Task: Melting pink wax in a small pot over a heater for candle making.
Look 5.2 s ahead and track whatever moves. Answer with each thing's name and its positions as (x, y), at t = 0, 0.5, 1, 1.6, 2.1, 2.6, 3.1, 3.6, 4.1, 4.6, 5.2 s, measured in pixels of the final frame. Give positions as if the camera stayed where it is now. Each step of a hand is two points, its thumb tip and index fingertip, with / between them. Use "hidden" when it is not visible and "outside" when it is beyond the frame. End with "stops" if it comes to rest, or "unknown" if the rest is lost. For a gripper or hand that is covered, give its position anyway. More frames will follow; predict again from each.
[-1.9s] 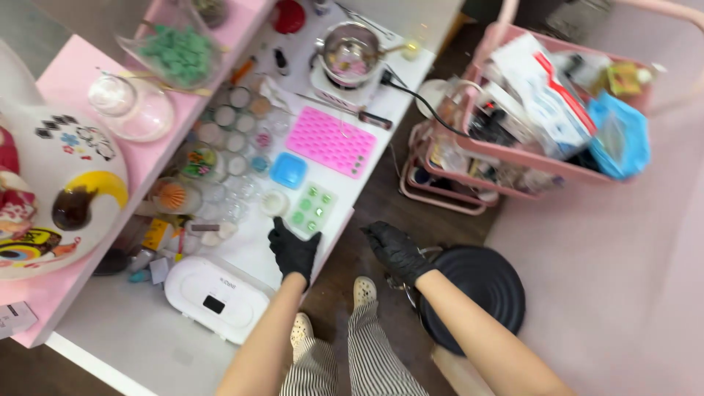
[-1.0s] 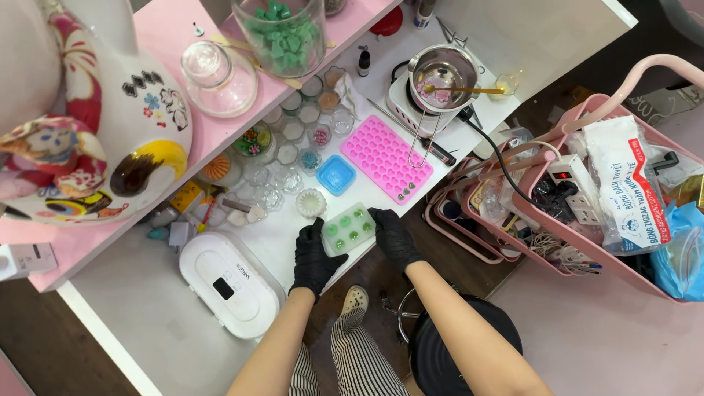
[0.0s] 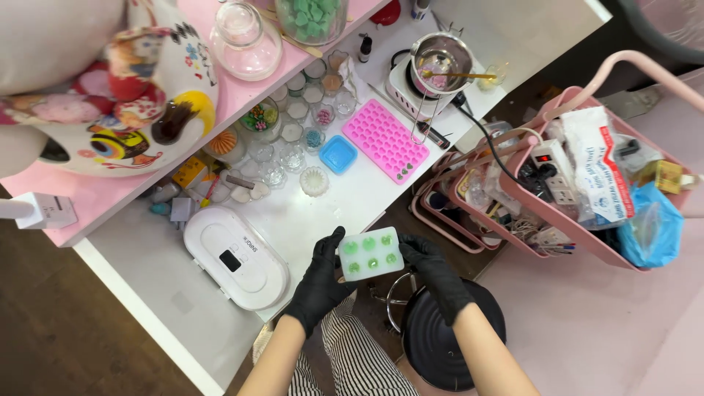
rectangular white silicone mold with six green wax cavities: (371, 254) (215, 342) outside outside outside outside outside outside outside outside outside
left hand: (356, 286)/(341, 229) (200, 388)/(154, 288) outside outside outside outside outside outside outside outside outside
right hand: (402, 247)/(397, 240) (311, 310)/(308, 283) outside outside outside outside outside outside outside outside outside

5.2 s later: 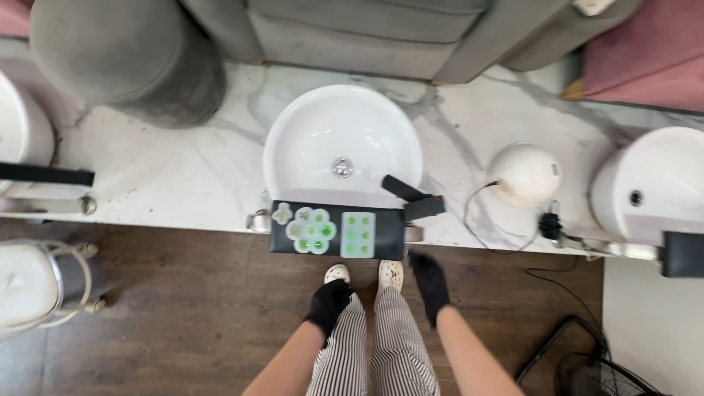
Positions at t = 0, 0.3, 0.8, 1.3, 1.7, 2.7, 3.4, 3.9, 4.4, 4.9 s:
left hand: (348, 292)/(350, 289) (355, 343)/(355, 338) outside outside outside outside outside outside outside outside
right hand: (413, 261)/(408, 256) (464, 380)/(456, 369) outside outside outside outside outside outside outside outside

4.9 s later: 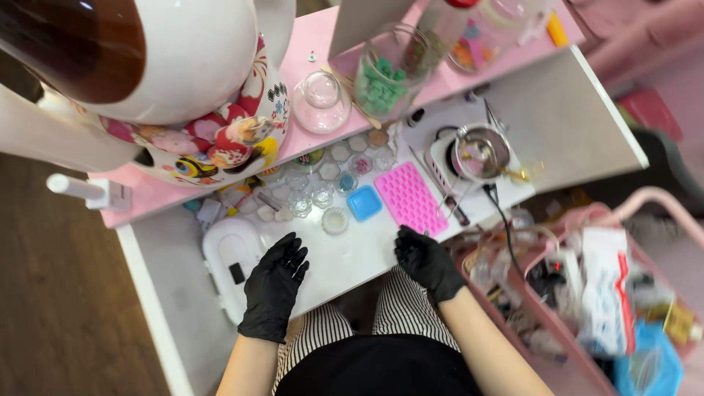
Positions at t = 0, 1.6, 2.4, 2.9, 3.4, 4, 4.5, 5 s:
long gold stirring spoon: (495, 166) (495, 166) (495, 166) (495, 166) (491, 171) (485, 167) (520, 165) (496, 176)
right hand: (413, 236)/(404, 231) (353, 251)/(345, 251) (369, 271)/(359, 266) (513, 187)/(520, 174) (500, 177)/(496, 169) (495, 173)/(493, 165) (532, 165)/(527, 160) (497, 181)/(498, 172)

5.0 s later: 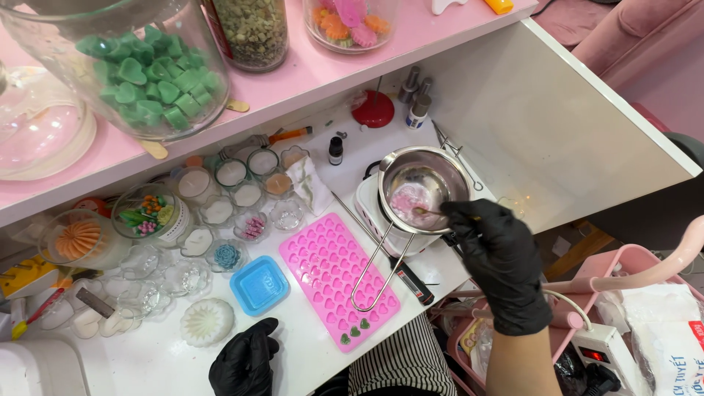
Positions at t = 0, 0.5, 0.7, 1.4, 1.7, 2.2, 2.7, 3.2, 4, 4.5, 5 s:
long gold stirring spoon: (448, 213) (441, 213) (443, 207) (438, 205) (440, 203) (451, 213) (443, 210) (443, 195) (481, 183) (468, 186) (478, 183)
right hand: (451, 221)/(448, 205) (448, 228)/(441, 207) (455, 229)/(443, 205) (454, 222)/(443, 200) (460, 223)/(446, 198) (462, 223)/(459, 205) (459, 221)/(446, 202) (461, 214)/(448, 191) (493, 175)/(486, 171) (493, 171)/(479, 174) (506, 167)/(487, 171)

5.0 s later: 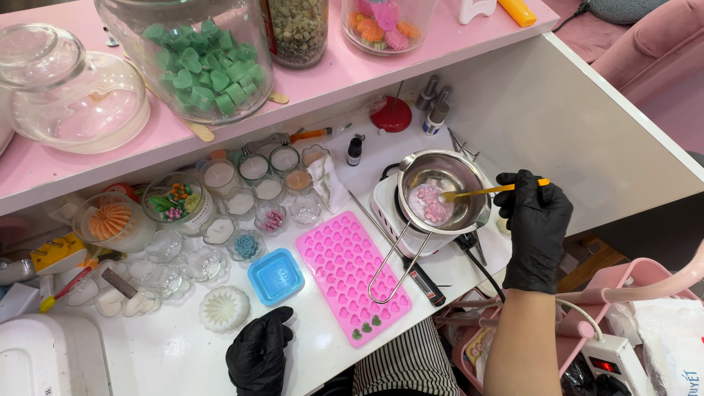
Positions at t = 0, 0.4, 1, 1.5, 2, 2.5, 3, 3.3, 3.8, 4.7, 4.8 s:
long gold stirring spoon: (495, 189) (481, 191) (475, 196) (491, 200) (481, 195) (499, 193) (479, 198) (490, 191) (477, 200) (476, 194) (475, 194)
right hand: (523, 175)/(505, 178) (512, 178)/(494, 180) (509, 184)/(495, 184) (520, 179)/(505, 186) (517, 182)/(500, 183) (523, 181)/(515, 180) (514, 183)/(497, 187) (522, 180)/(506, 182) (510, 177)/(493, 186) (508, 175)/(496, 179) (510, 176)/(495, 180)

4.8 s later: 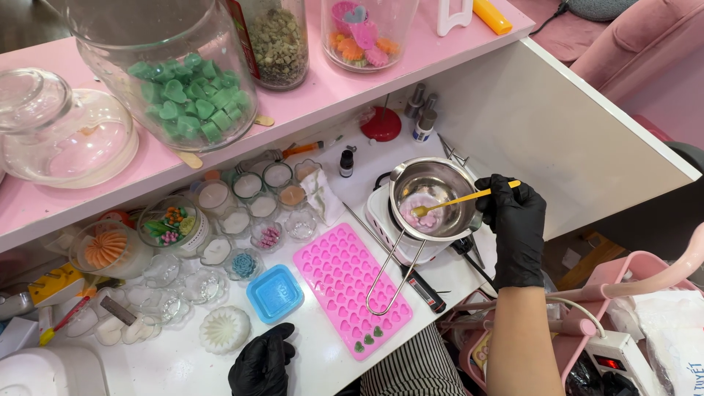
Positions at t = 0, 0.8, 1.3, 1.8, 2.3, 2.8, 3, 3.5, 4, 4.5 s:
right hand: (499, 179)/(485, 183) (506, 184)/(498, 188) (500, 187)/(494, 189) (498, 187)/(485, 191) (499, 184)/(489, 185) (496, 177)/(485, 180) (494, 184)/(481, 189) (506, 181)/(490, 185) (494, 195)/(485, 193) (476, 207)/(471, 199)

